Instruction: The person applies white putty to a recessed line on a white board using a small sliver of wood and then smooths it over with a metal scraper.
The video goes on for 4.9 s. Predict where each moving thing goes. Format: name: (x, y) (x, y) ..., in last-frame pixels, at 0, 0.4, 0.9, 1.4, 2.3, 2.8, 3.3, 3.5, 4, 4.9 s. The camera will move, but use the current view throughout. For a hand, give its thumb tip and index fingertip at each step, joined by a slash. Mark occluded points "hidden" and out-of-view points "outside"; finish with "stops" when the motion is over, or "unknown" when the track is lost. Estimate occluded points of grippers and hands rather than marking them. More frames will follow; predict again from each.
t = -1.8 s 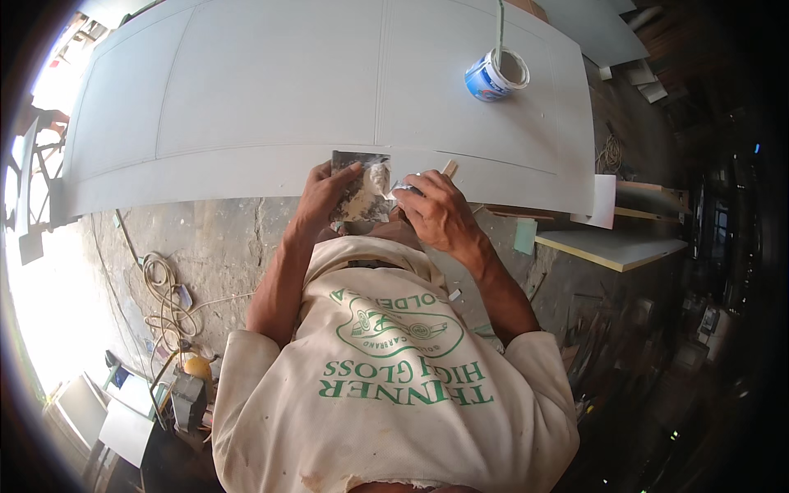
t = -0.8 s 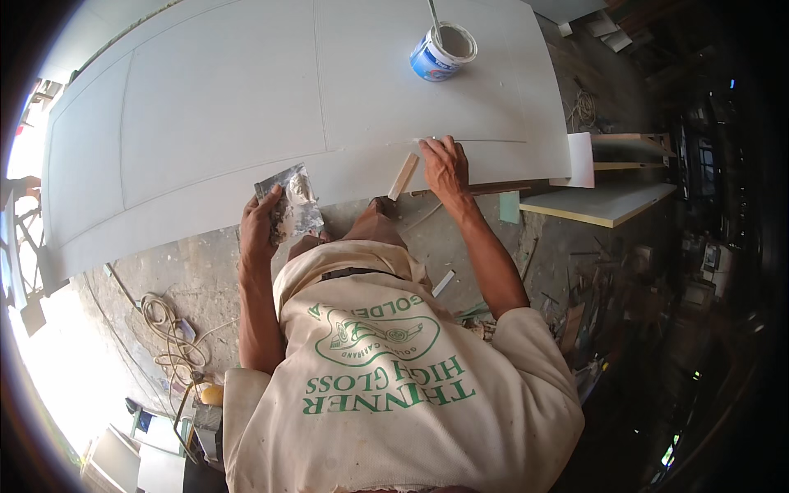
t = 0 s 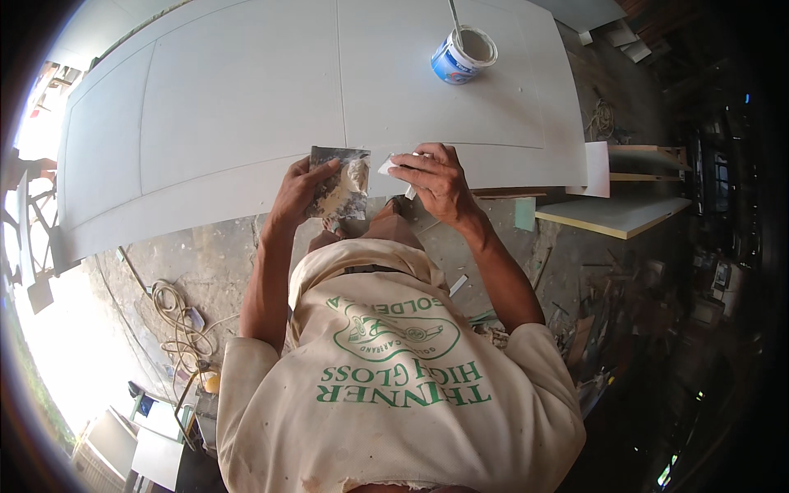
wide metal putty plate: (339, 182) (345, 184) (344, 165) (344, 162) (334, 168) (337, 170) (332, 170) (335, 171) (334, 169) (443, 149)
small metal scraper: (391, 166) (379, 195) (453, 148) (475, 148) (495, 140) (497, 147) (507, 146) (471, 149) (498, 147) (497, 147)
left hand: (336, 161)/(342, 165) (342, 160)/(347, 164) (334, 146)/(336, 150) (333, 146)/(339, 149) (323, 150)/(330, 154) (324, 153)/(333, 158) (317, 155)/(325, 159) (322, 152)/(331, 154) (321, 153)/(330, 156) (449, 127)/(447, 134)
right hand: (412, 179)/(394, 170) (394, 203)/(381, 195) (452, 162)/(446, 151) (471, 165)/(467, 152) (492, 150)/(489, 139) (498, 162)/(491, 150) (502, 156)/(500, 146) (473, 153)/(470, 145) (497, 154)/(494, 145) (510, 163)/(501, 152)

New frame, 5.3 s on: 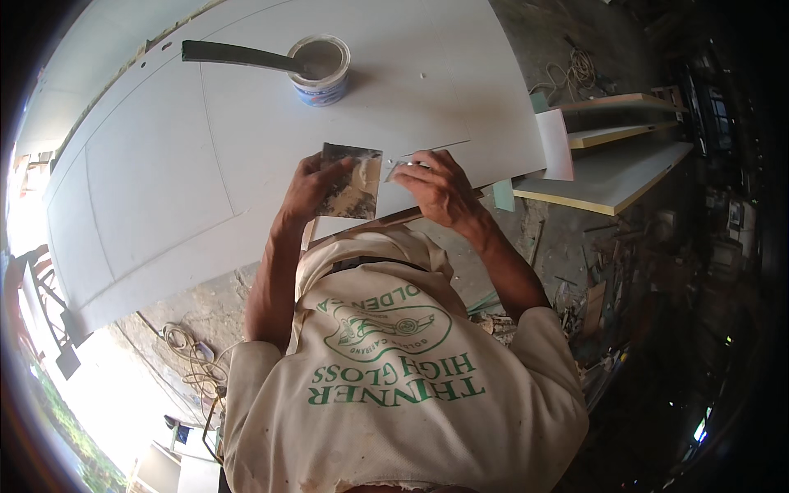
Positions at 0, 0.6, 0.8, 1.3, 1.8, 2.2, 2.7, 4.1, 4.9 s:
wide metal putty plate: (350, 181) (320, 185) (318, 185) (317, 184) (319, 185) (319, 193) (329, 204) (193, 221) (192, 223)
small metal scraper: (397, 170) (428, 156) (430, 157) (458, 152) (481, 140) (386, 158) (322, 161) (200, 192) (201, 196)
small sliver of wood: (309, 232) (309, 232) (309, 232) (309, 232) (309, 232) hidden hidden (512, 176) (513, 193)
left hand: (345, 159)/(350, 161) (309, 164)/(315, 165) (309, 163)/(316, 165) (307, 166)/(313, 168) (307, 169)/(313, 170) (305, 179)/(311, 179) (311, 187)/(320, 180) (180, 202)/(190, 198) (180, 202)/(191, 199)
right hand: (416, 183)/(403, 174) (430, 173)/(425, 158) (438, 171)/(432, 157) (460, 165)/(454, 152) (477, 151)/(475, 142) (390, 160)/(389, 157) (360, 157)/(352, 157) (500, 180)/(505, 181) (505, 200)/(506, 203)

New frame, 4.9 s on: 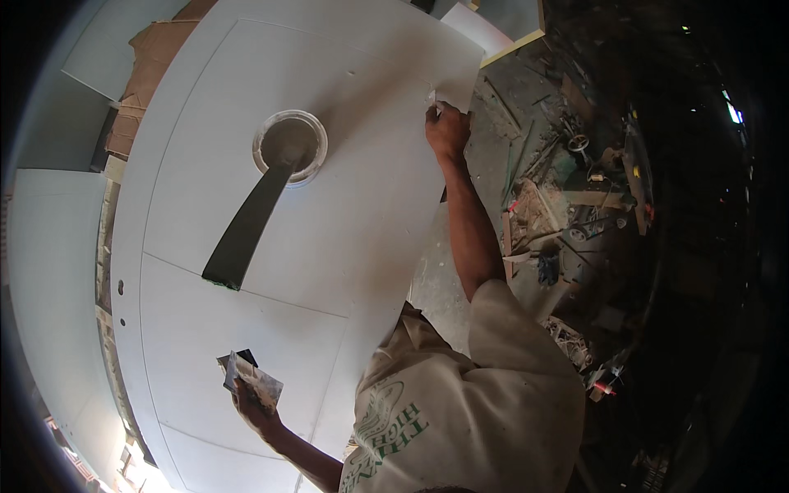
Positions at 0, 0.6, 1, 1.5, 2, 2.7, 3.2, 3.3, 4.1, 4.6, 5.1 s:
wide metal putty plate: (254, 381) (254, 379) (256, 378) (255, 376) (251, 382) (248, 388) (302, 324) (319, 309) (323, 306) (296, 319) (325, 336)
small metal scraper: (238, 359) (239, 356) (239, 357) (243, 355) (238, 361) (237, 368) (277, 301) (295, 285) (282, 301) (261, 304) (362, 253)
small sliver of wood: (433, 100) (436, 91) (430, 97) (406, 137) (380, 181) (362, 247) (389, 281) (386, 303) (351, 343) (348, 310) (369, 339)
left hand: (231, 381)/(234, 368) (232, 382)/(236, 367) (234, 381)/(237, 367) (237, 379)/(240, 366) (233, 385)/(235, 370) (231, 390)/(233, 375) (283, 317)/(289, 308) (299, 300)/(308, 293) (294, 307)/(299, 295) (271, 315)/(278, 305) (312, 327)/(318, 306)
right hand: (433, 106)/(436, 107) (432, 99)/(436, 99) (425, 108)/(430, 109) (405, 146)/(410, 148) (379, 187)/(385, 191) (360, 251)/(367, 253) (406, 274)/(407, 254) (412, 290)/(411, 269) (369, 333)/(365, 324) (362, 292)/(362, 278) (362, 263)/(359, 258)

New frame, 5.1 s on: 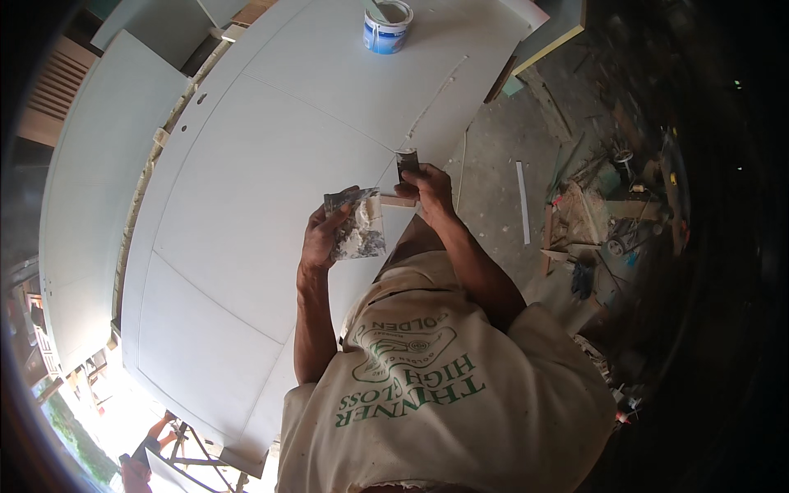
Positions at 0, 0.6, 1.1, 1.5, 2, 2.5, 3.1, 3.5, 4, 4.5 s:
wide metal putty plate: (356, 223) (326, 244) (331, 231) (353, 216) (399, 139) (431, 145) (427, 180) (437, 187) (443, 221) (442, 220)
small metal scraper: (407, 164) (418, 136) (451, 86) (472, 59) (471, 64) (458, 117) (502, 52) (467, 53) (396, 120) (411, 239)
left hand: (347, 204)/(357, 194) (309, 232)/(316, 224) (312, 221)/(317, 214) (334, 205)/(339, 199) (382, 127)/(391, 125) (410, 140)/(415, 133) (410, 184)/(408, 177) (424, 195)/(419, 185) (438, 236)/(428, 231) (433, 234)/(428, 228)
right hand: (405, 172)/(403, 171) (418, 134)/(418, 136) (452, 83)/(451, 83) (474, 54)/(472, 55) (484, 64)/(467, 63) (472, 132)/(455, 118) (505, 59)/(499, 52) (477, 53)/(470, 54) (409, 115)/(400, 119) (405, 226)/(409, 227)

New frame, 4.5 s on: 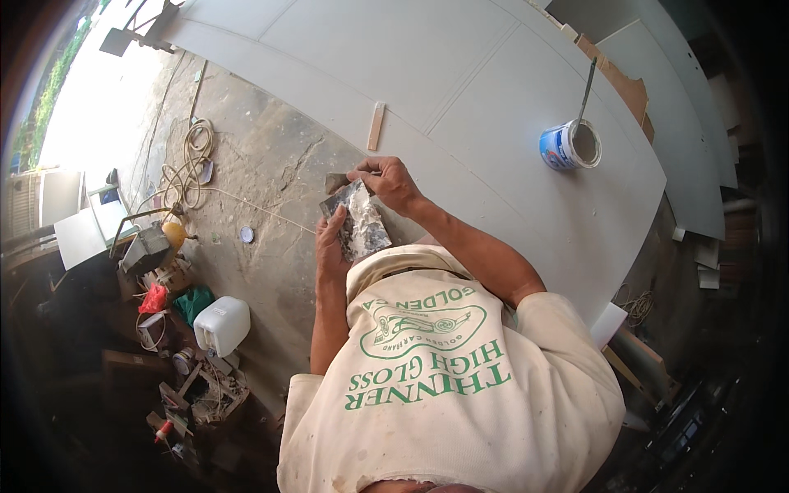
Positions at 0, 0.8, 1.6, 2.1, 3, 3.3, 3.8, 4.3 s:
wide metal putty plate: (356, 221) (316, 229) (370, 267) (396, 286) (426, 341) (447, 354) (533, 345) (565, 327)
small metal scraper: (338, 182) (295, 201) (346, 244) (371, 263) (404, 325) (427, 339) (521, 323) (559, 304)
small sliver of wood: (376, 126) (415, 131) (448, 154) (511, 208) (581, 280) (607, 283) (566, 348) (599, 341)
left hand: (339, 207)/(348, 202) (299, 221)/(304, 215) (351, 262)/(357, 252) (376, 281)/(381, 272) (409, 339)/(412, 331) (432, 353)/(434, 346) (527, 339)/(530, 333) (556, 320)/(566, 311)
right hand: (354, 175)/(354, 183) (429, 144)/(430, 137) (460, 161)/(466, 165) (522, 215)/(524, 217) (588, 284)/(589, 280) (611, 287)/(610, 283) (574, 337)/(565, 336) (597, 331)/(599, 330)

